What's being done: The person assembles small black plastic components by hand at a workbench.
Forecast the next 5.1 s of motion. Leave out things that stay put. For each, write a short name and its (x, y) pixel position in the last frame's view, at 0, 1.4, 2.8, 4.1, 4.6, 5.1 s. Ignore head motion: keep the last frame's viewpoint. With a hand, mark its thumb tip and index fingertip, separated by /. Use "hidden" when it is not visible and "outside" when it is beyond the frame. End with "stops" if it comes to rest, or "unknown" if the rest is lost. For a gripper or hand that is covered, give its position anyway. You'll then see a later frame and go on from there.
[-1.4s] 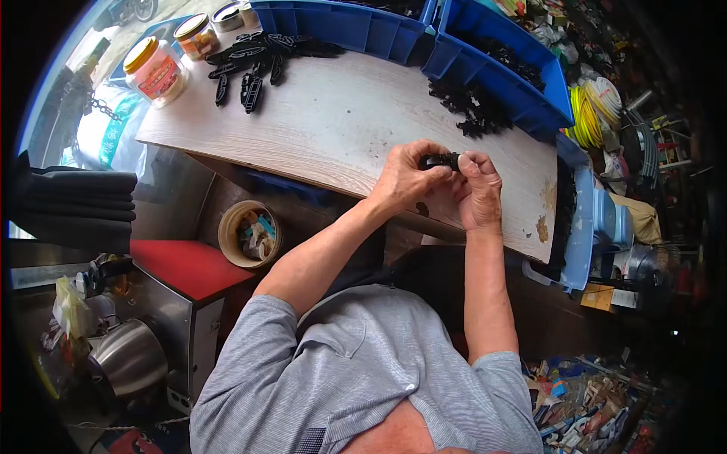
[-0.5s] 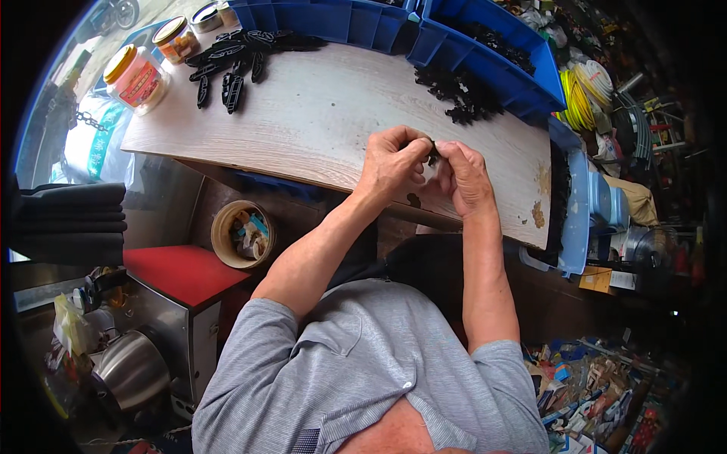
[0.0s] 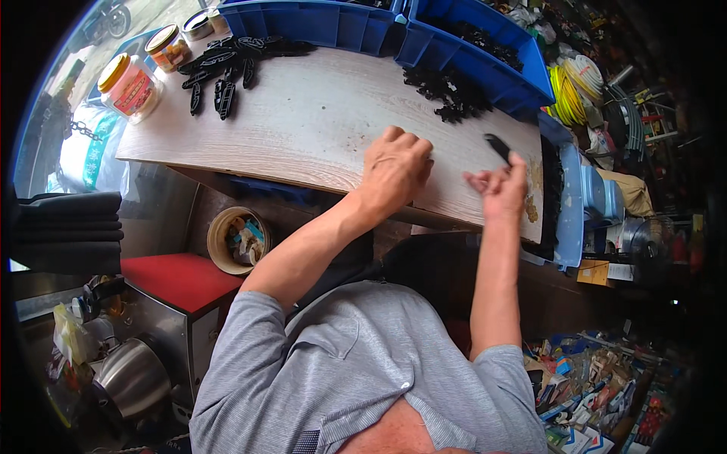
black oval plastic shell: (226, 100) (226, 100) (381, 113) (446, 167) (506, 202) (505, 211)
small black plastic clip: hidden (453, 146) (500, 200) (456, 163) hidden hidden
left hand: (426, 162)/(426, 152) (451, 143)/(447, 145) (384, 121)/(391, 90) (455, 174)/(451, 166) (502, 191)/(497, 194) (474, 182)/(467, 166)
right hand: (513, 154)/(501, 161) (462, 147)/(458, 139) (512, 198)/(508, 199) (466, 165)/(468, 160) (519, 194)/(519, 191) (521, 210)/(520, 228)

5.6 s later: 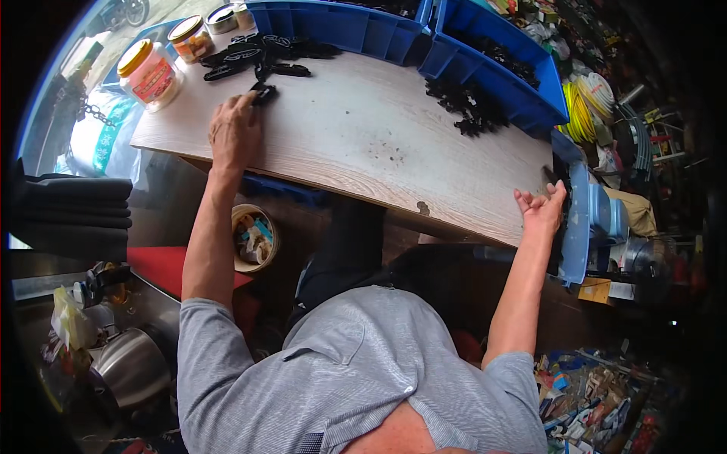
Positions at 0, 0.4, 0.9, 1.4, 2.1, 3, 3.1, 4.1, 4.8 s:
black oval plastic shell: (266, 95) (332, 115) (375, 125) (364, 125) (358, 125) (409, 168) (410, 170) (417, 167) (514, 162)
black oval plastic shell: (256, 89) (291, 93) (273, 104) (273, 104) (273, 104) (273, 104) (273, 104) (273, 104) (277, 99)
small black plastic clip: hidden hidden (448, 123) (446, 127) (420, 159) (426, 160) (426, 160) hidden hidden
left hand: (252, 108)/(254, 92) (316, 125)/(323, 109) (356, 136)/(365, 116) (349, 131)/(352, 115) (411, 153)/(409, 155) (410, 174)/(410, 161) (415, 176)/(415, 164) (418, 160)/(419, 164) (274, 109)/(261, 96)
right hand: (558, 179)/(546, 186) (484, 139)/(486, 139) (449, 128)/(452, 124) (447, 128)/(451, 131) (427, 163)/(427, 161) (438, 164)/(437, 158) (438, 164)/(437, 158) (432, 162)/(430, 168) (524, 169)/(512, 180)

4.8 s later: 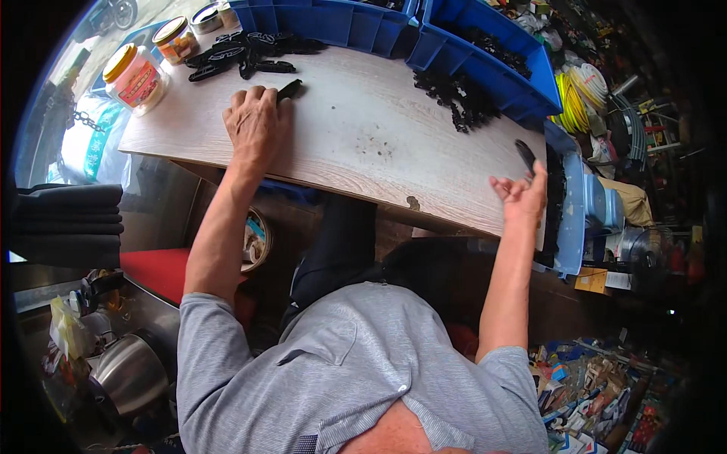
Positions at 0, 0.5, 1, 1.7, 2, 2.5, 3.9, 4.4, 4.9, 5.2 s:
black oval plastic shell: (287, 91) (352, 105) (345, 105) (345, 105) (345, 105) (361, 108) (419, 158) (515, 151) hidden hidden
black oval plastic shell: (276, 67) (276, 67) (276, 67) (276, 67) (276, 67) (276, 67) (276, 67) (283, 67) (346, 104) (359, 110)
small black plastic clip: hidden hidden (457, 121) (437, 142) (432, 145) (431, 146) hidden hidden hidden hidden
left hand: (285, 101)/(273, 89) (342, 107)/(334, 105) (378, 136)/(379, 121) (425, 136)/(428, 142) (426, 141)/(423, 139) (367, 131)/(363, 115) (418, 150)/(418, 154) (285, 72)/(287, 60) (345, 118)/(359, 107) (354, 129)/(374, 111)
right hand: (535, 161)/(523, 173) (475, 133)/(479, 140) (459, 128)/(462, 133) (450, 141)/(441, 144) (440, 146)/(438, 146) (444, 144)/(443, 145) (431, 150)/(435, 165) (526, 157)/(514, 170) (480, 133)/(481, 138) (464, 125)/(467, 127)

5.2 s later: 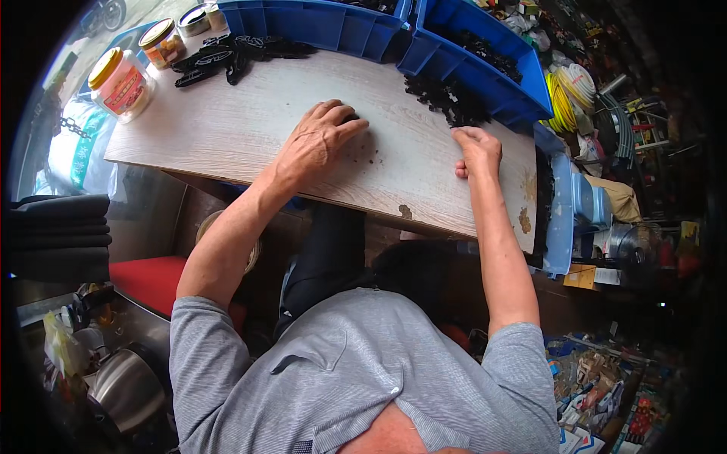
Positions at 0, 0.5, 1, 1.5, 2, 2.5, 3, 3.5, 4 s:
black oval plastic shell: (350, 117) (348, 120) (338, 128) (338, 128) (338, 128) (338, 128) (338, 128) (338, 128) (347, 120)
small black plastic clip: hidden hidden (420, 130) (413, 129) (415, 134) (416, 140) (398, 111) stops
left hand: (344, 136)/(365, 117) (347, 126)/(351, 106) (421, 139)/(416, 140) (422, 135)/(415, 138) (420, 137)/(417, 140) (417, 141)/(417, 137) (420, 150)/(421, 154) (416, 156)/(411, 153) (357, 149)/(350, 132)
right hand: (455, 130)/(457, 132) (453, 134)/(456, 138) (424, 163)/(425, 165) (424, 159)/(427, 163) (429, 161)/(433, 164) (435, 159)/(437, 165) (428, 162)/(431, 161) (430, 162)/(432, 157) (438, 158)/(438, 156)

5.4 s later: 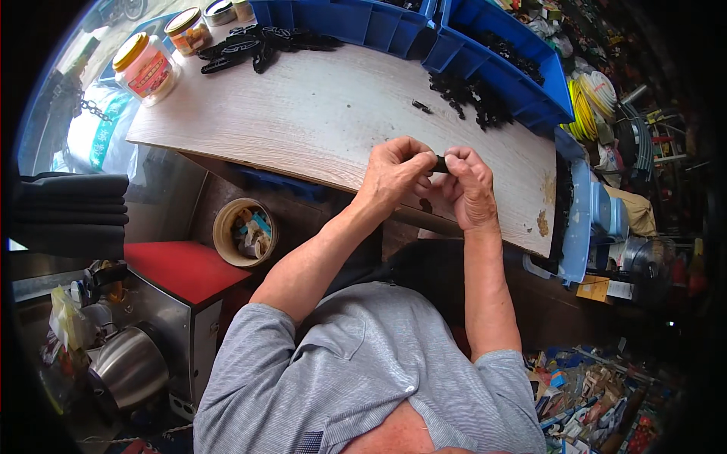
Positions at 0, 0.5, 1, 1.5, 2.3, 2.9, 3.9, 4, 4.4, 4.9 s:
black oval plastic shell: hidden hidden hidden hidden hidden (294, 92) (415, 150) (425, 158) (451, 169) (456, 167)
small black plastic clip: (421, 107) (421, 107) (429, 112) (454, 159) (452, 164) (451, 166) (461, 161) (462, 161) (465, 167) hidden
left hand: (433, 153)/(433, 159) (434, 154)/(434, 153) (410, 116)/(417, 109) (438, 167)/(443, 164) (260, 69)/(260, 66) (278, 104)/(284, 86) (401, 160)/(403, 145) (423, 166)/(421, 151) (460, 179)/(458, 167) (454, 159)/(452, 164)
right hand: (452, 158)/(450, 155) (456, 163)/(456, 181) (575, 188)/(561, 188) (465, 160)/(462, 159) (466, 161)/(463, 162) (465, 166)/(462, 165) (474, 162)/(469, 161) (476, 163)/(471, 161) (476, 169)/(476, 165) (469, 161)/(467, 159)

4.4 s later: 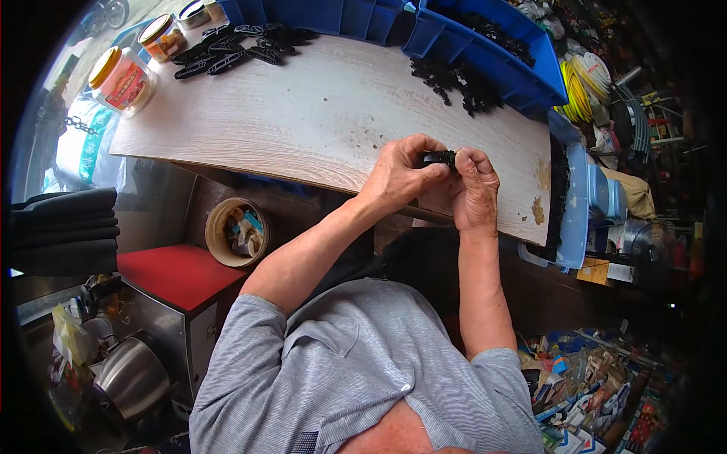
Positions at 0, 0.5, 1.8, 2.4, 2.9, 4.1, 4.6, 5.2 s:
black oval plastic shell: hidden hidden (291, 80) (288, 88) (288, 88) (299, 83) (405, 146) (410, 143)
small black plastic clip: hidden hidden hidden (445, 97) (437, 123) (426, 132) (422, 140) hidden
left hand: (446, 169)/(443, 156) (438, 148)/(437, 153) (284, 88)/(281, 74) (367, 133)/(365, 123) (430, 113)/(424, 119) (294, 93)/(288, 77) (416, 157)/(417, 144) (405, 135)/(407, 140)
right hand: (463, 157)/(462, 153) (455, 149)/(453, 147) (493, 128)/(492, 132) (447, 103)/(452, 106) (434, 128)/(436, 129) (434, 137)/(434, 134) (431, 142)/(431, 135) (423, 137)/(422, 144)

